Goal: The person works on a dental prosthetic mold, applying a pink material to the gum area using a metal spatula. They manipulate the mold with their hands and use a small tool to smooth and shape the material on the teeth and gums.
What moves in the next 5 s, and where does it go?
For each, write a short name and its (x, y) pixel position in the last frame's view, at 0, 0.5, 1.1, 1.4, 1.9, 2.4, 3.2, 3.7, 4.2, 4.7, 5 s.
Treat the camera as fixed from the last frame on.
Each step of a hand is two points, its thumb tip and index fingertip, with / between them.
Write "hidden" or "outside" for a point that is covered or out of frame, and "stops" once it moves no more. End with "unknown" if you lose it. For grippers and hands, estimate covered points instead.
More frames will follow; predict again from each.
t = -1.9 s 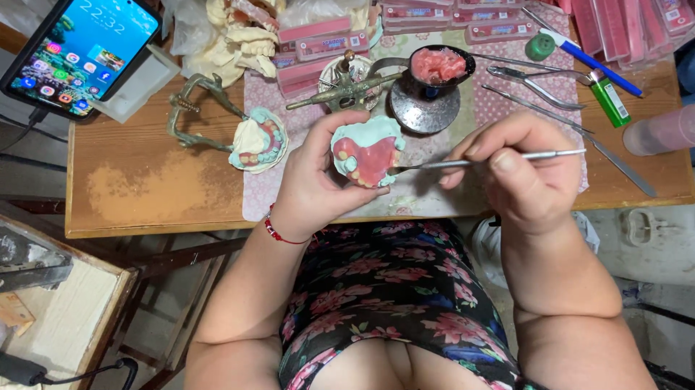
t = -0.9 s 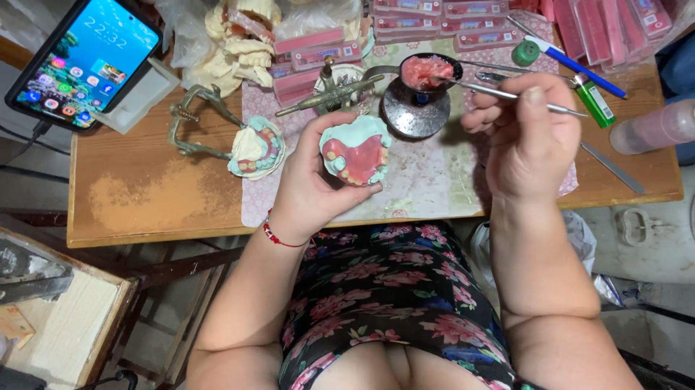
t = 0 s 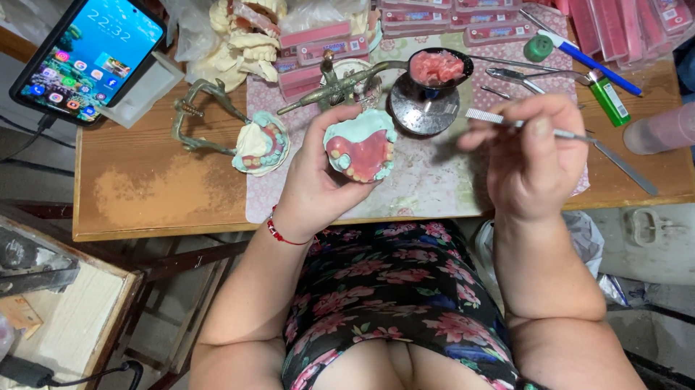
teal dental cast with pink wax denture on a metal articulator arm: (359, 146) (361, 149) (362, 148) (360, 146) (351, 142) (348, 140) (316, 132) (319, 132) (324, 133) stops
metal wax spatula: (530, 127) (472, 181) (511, 173) (547, 99) (554, 96) (541, 108) (524, 127) (503, 127) stops
left hand: (379, 175)/(356, 111) (374, 177)/(356, 116) (376, 178)/(359, 116) (375, 178)/(357, 113) (374, 173)/(345, 108) (373, 172)/(339, 101) (354, 162)/(301, 100) (353, 163)/(305, 99) (357, 164)/(312, 102) (359, 164)/(317, 103) (360, 164)/(319, 102)
right hand: (536, 118)/(513, 117) (474, 182)/(465, 175) (511, 170)/(499, 160) (552, 94)/(536, 85) (573, 96)/(562, 94) (544, 107)/(536, 103) (517, 130)/(515, 121) (465, 135)/(471, 130) (429, 132)/(428, 117) (425, 135)/(443, 134) (420, 137)/(430, 111)

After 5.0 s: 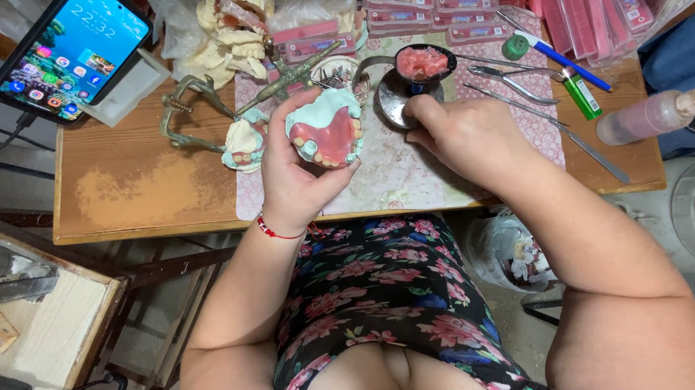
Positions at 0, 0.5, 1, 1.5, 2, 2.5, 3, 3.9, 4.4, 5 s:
teal dental cast with pink wax denture on a metal articulator arm: (324, 129) (326, 129) (325, 129) (324, 127) (323, 129) (324, 130) (319, 127) (317, 129) (348, 143) (353, 146)
metal wax spatula: (489, 121) (489, 121) (489, 121) (489, 121) (489, 121) (489, 121) (489, 121) (490, 118) (503, 108) (494, 96)
left hand: (355, 158)/(313, 97) (356, 159)/(315, 97) (354, 159)/(312, 97) (354, 159)/(314, 96) (353, 160)/(312, 96) (354, 162)/(313, 98) (351, 160)/(307, 96) (352, 161)/(301, 99) (371, 173)/(346, 108) (374, 176)/(353, 114)
right hand: (410, 134)/(419, 108) (410, 134)/(428, 129) (403, 135)/(414, 117) (403, 134)/(429, 126) (457, 46)/(476, 51) (449, 25)/(440, 26) (498, 125)/(495, 108) (502, 107)/(484, 110) (496, 99)/(479, 96) (510, 87)/(488, 88)

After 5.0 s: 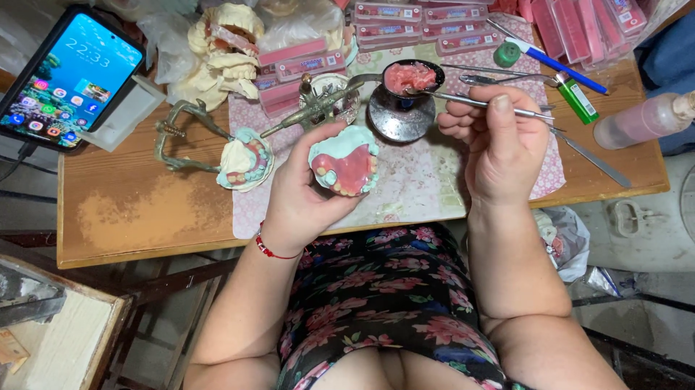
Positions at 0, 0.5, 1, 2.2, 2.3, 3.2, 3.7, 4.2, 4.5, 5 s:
metal wax spatula: (484, 104) (490, 108) (445, 162) (462, 167) (464, 167) (482, 98) (451, 170) (453, 172) (455, 175) (459, 180)
right hand: (499, 95)/(477, 96) (509, 101)/(488, 100) (453, 151)/(435, 154) (464, 164)/(449, 160) (465, 164)/(450, 160) (495, 89)/(475, 90) (462, 165)/(442, 162) (461, 173)/(444, 165) (462, 177)/(445, 169) (470, 184)/(450, 174)

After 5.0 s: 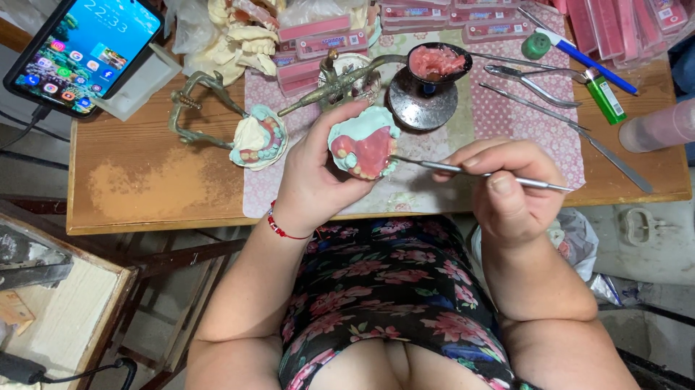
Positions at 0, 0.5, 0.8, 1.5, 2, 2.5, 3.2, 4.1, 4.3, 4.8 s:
teal dental cast with pink wax denture on a metal articulator arm: (363, 143) (362, 144) (362, 144) (363, 145) (363, 145) (362, 143) (367, 156) stops
metal wax spatula: (481, 173) (465, 189) (465, 188) (469, 186) (482, 183) (514, 91) (496, 158) (494, 208) (542, 96) (517, 90)
left hand: (379, 169)/(361, 108) (375, 171)/(360, 107) (377, 170)/(361, 108) (379, 172)/(363, 111) (378, 173)/(360, 108) (371, 175)/(350, 113) (382, 187)/(361, 124) (380, 190)/(359, 123) (380, 189)/(359, 120) (385, 190)/(365, 123)
right hand: (495, 177)/(473, 166) (477, 192)/(447, 185) (476, 190)/(449, 184) (478, 187)/(454, 179) (491, 188)/(468, 175) (534, 81)/(506, 83) (513, 157)/(482, 146) (495, 210)/(467, 192) (565, 88)/(535, 82) (535, 80)/(510, 81)

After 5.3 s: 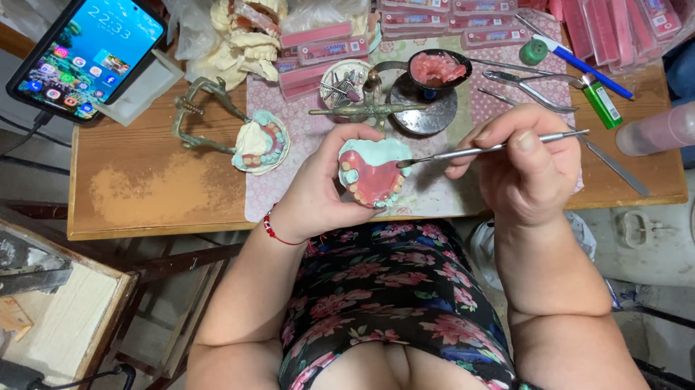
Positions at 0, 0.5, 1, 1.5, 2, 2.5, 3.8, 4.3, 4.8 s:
teal dental cast with pink wax denture on a metal articulator arm: (375, 172) (374, 173) (373, 171) (372, 170) (371, 167) (371, 167) (365, 159) stops
metal wax spatula: (493, 148) (492, 151) (491, 182) (486, 183) (477, 214) (478, 207) (505, 142) (437, 179) (442, 191)
left hand: (376, 202)/(377, 138) (373, 203)/(376, 139) (378, 201)/(375, 137) (378, 198)/(375, 137) (382, 199)/(372, 135) (383, 199)/(372, 135) (387, 189)/(365, 124) (387, 190)/(365, 124) (385, 184)/(363, 122)
right hand: (511, 136)/(484, 140) (510, 142)/(489, 144) (503, 180)/(475, 175) (493, 183)/(468, 176) (483, 228)/(458, 208) (482, 220)/(452, 196) (513, 133)/(484, 134) (446, 182)/(429, 172) (448, 195)/(428, 184)

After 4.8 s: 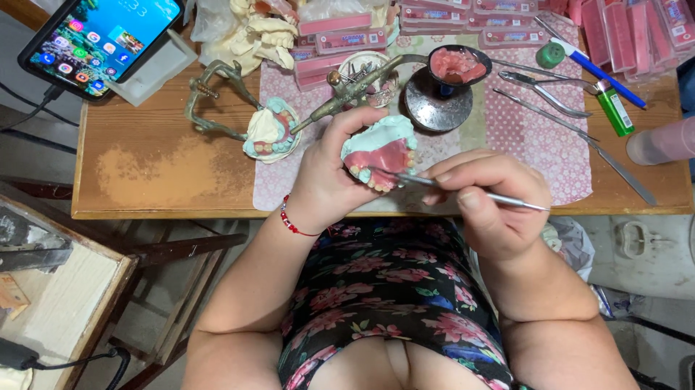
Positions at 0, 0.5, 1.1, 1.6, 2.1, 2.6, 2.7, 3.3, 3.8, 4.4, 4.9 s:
teal dental cast with pink wax denture on a metal articulator arm: (379, 153) (380, 126) (385, 130) (383, 132) (381, 130) (377, 126) (377, 126) (385, 132) (387, 129) (388, 131) (394, 135)
metal wax spatula: (460, 188) (537, 99) (543, 130) (466, 173) (448, 215) (427, 226) (440, 213) (468, 166) (565, 99) (536, 102) (471, 155)
left hand: (398, 180)/(381, 116) (385, 165)/(365, 82) (392, 161)/(371, 87) (387, 160)/(370, 95) (385, 159)/(365, 92) (381, 157)/(359, 91) (385, 160)/(358, 92) (393, 165)/(372, 98) (392, 163)/(373, 96) (394, 162)/(375, 99) (392, 167)/(382, 98)
right hand: (467, 193)/(445, 181) (549, 88)/(529, 89) (560, 118)/(523, 119) (475, 175)/(462, 164) (443, 222)/(430, 208) (417, 239)/(410, 215) (437, 228)/(425, 208) (477, 167)/(466, 160) (574, 83)/(550, 85) (556, 92)/(534, 91) (482, 148)/(465, 147)

